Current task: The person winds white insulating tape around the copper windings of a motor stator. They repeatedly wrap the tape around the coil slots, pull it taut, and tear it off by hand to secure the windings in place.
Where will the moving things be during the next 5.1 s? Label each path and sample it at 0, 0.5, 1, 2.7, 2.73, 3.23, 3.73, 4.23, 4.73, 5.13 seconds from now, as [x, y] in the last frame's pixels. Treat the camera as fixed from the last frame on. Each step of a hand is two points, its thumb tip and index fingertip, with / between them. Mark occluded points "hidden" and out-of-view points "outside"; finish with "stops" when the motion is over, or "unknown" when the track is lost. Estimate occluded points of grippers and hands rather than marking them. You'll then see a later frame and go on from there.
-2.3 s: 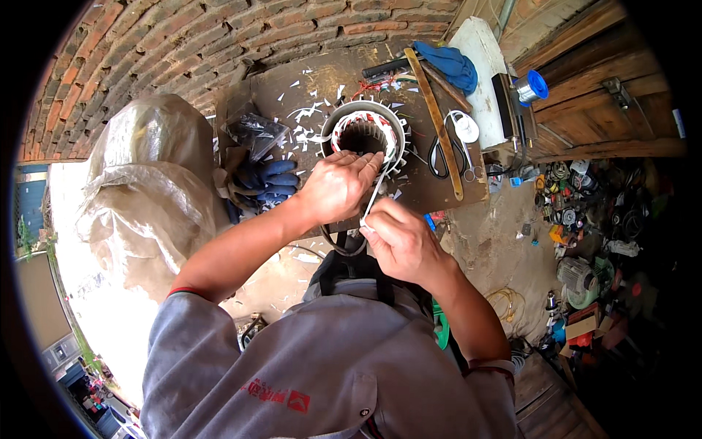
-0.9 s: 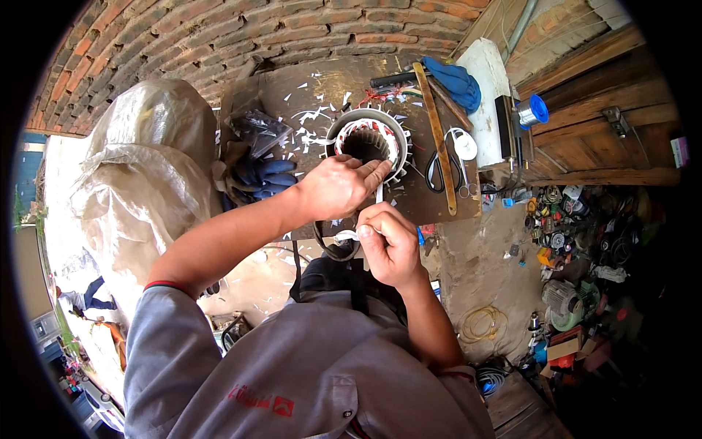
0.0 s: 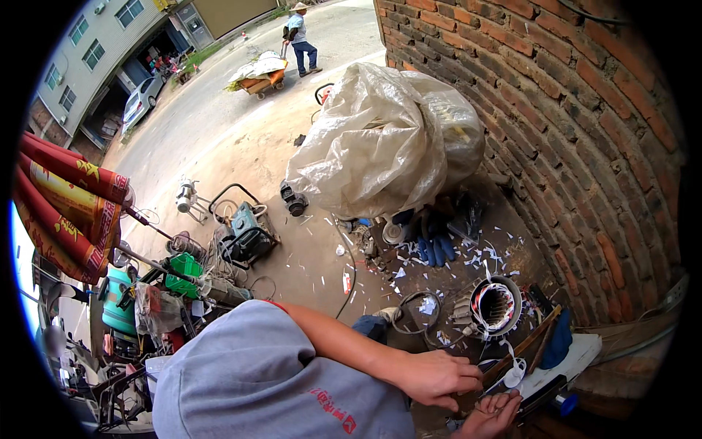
white insulating tape strip: [490, 363] [493, 364] [489, 364] [478, 339] [477, 340] [482, 335] [477, 338] [473, 341] [492, 335] [495, 321]
left hand: [456, 402]/[472, 386] [439, 411]/[449, 407] [437, 405]/[445, 402] [433, 319]/[431, 324] [433, 319]/[431, 324] [434, 312]/[432, 317] [473, 316]/[476, 316] [488, 308]/[489, 307] [541, 245]/[543, 238] [573, 323]/[577, 313]
right hand: [520, 394]/[515, 385] [505, 389]/[501, 384] [500, 391]/[495, 387] [495, 355]/[489, 361] [495, 354]/[489, 361] [490, 338]/[488, 343] [468, 337]/[472, 332] [467, 357]/[470, 364] [502, 360]/[505, 382] [509, 331]/[512, 329]

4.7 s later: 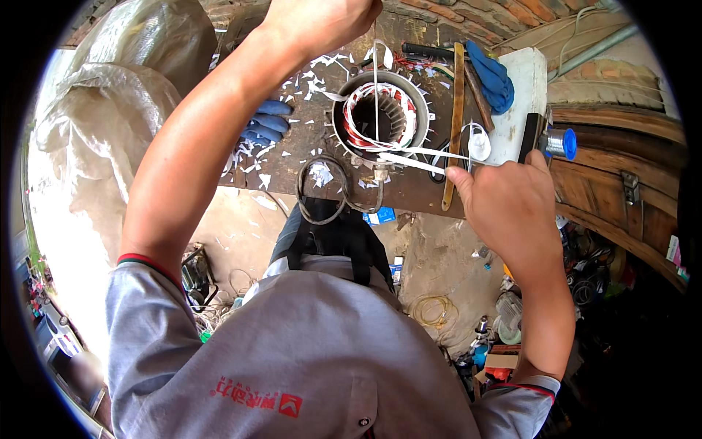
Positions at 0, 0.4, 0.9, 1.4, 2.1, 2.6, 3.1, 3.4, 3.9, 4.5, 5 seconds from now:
white insulating tape strip: [415, 162] [400, 146] [467, 205] [407, 165] [506, 152] [487, 189] [459, 174] [452, 149] [396, 138] [408, 138] [369, 185]
motor stator with copper windings: [380, 117] [380, 117] [380, 118] [382, 121] [363, 117] [356, 117] [354, 118] [350, 119] [350, 119] [353, 112] [367, 109]
left hand: [366, 3]/outside [524, 75]/[520, 58] [388, 75]/[404, 73] [366, 92]/[392, 69] [331, 117]/[335, 97] [368, 129]/[361, 128] [353, 133]/[357, 120] [357, 132]/[360, 124] [363, 131]/[364, 128] [374, 167]/[376, 125] [373, 159]/[386, 119]
right hand: [458, 173]/[485, 191] [432, 133]/[433, 125] [534, 274]/[519, 259] [436, 169]/[422, 168] [586, 180]/[572, 183] [563, 264]/[545, 273] [483, 222]/[470, 228] [459, 185]/[464, 190] [410, 146]/[411, 124] [415, 147]/[422, 152] [357, 209]/[369, 212]

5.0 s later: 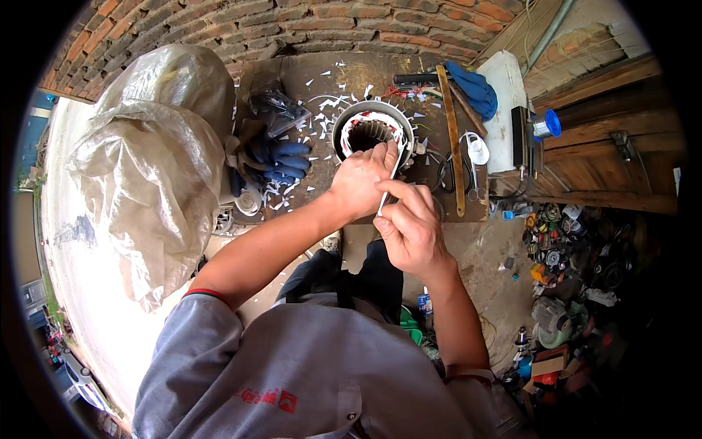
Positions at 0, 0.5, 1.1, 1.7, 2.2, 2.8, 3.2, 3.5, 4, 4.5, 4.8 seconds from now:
white insulating tape strip: [386, 192] [375, 222] [374, 215] [368, 210] [420, 207] [478, 153] [440, 153] [429, 152] [417, 156] [413, 161] [408, 161]
left hand: [385, 179]/[389, 142] [384, 181]/[389, 140] [389, 184]/[393, 142] [387, 184]/[392, 143] [380, 217]/[389, 173] [372, 256]/[373, 255] [452, 219]/[443, 209] [431, 216]/[421, 195] [371, 203]/[358, 189] [369, 199]/[365, 194] [367, 193]/[362, 183]
right hand: [379, 213]/[390, 216] [408, 200]/[395, 220] [393, 199]/[383, 220] [377, 202]/[365, 216] [433, 244]/[417, 249] [552, 171]/[543, 174] [479, 153]/[477, 132] [448, 203]/[443, 193] [434, 147]/[436, 153] [421, 152]/[422, 153] [421, 167]/[416, 162]

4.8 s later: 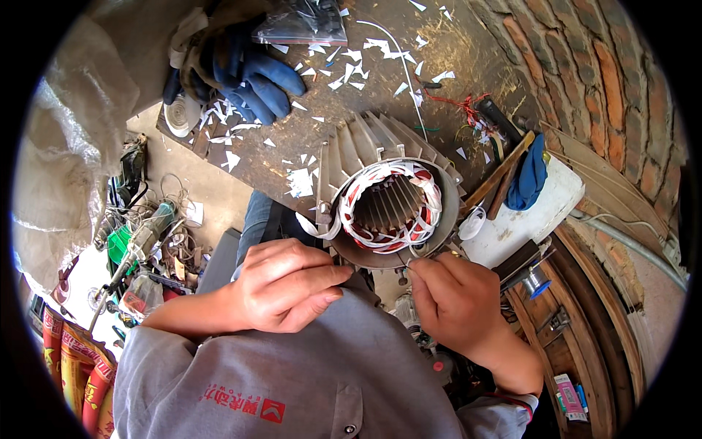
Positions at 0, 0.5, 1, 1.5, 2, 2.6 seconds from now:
white insulating tape strip: [415, 252] [405, 236] [423, 258] [475, 256] [443, 328] [364, 295]
motor stator with copper windings: [391, 204] [391, 204] [391, 204] [391, 204] [390, 190] [385, 182]
left hand: [342, 290]/[345, 268] [381, 213]/[373, 209] [393, 173]/[380, 163] [586, 273]/[597, 255] [382, 195]/[382, 189] [375, 193]/[379, 192]
right hand: [420, 275]/[420, 268] [405, 253]/[403, 248] [434, 280]/[445, 279] [426, 254]/[436, 234] [468, 380]/[463, 365] [351, 339]/[351, 336]

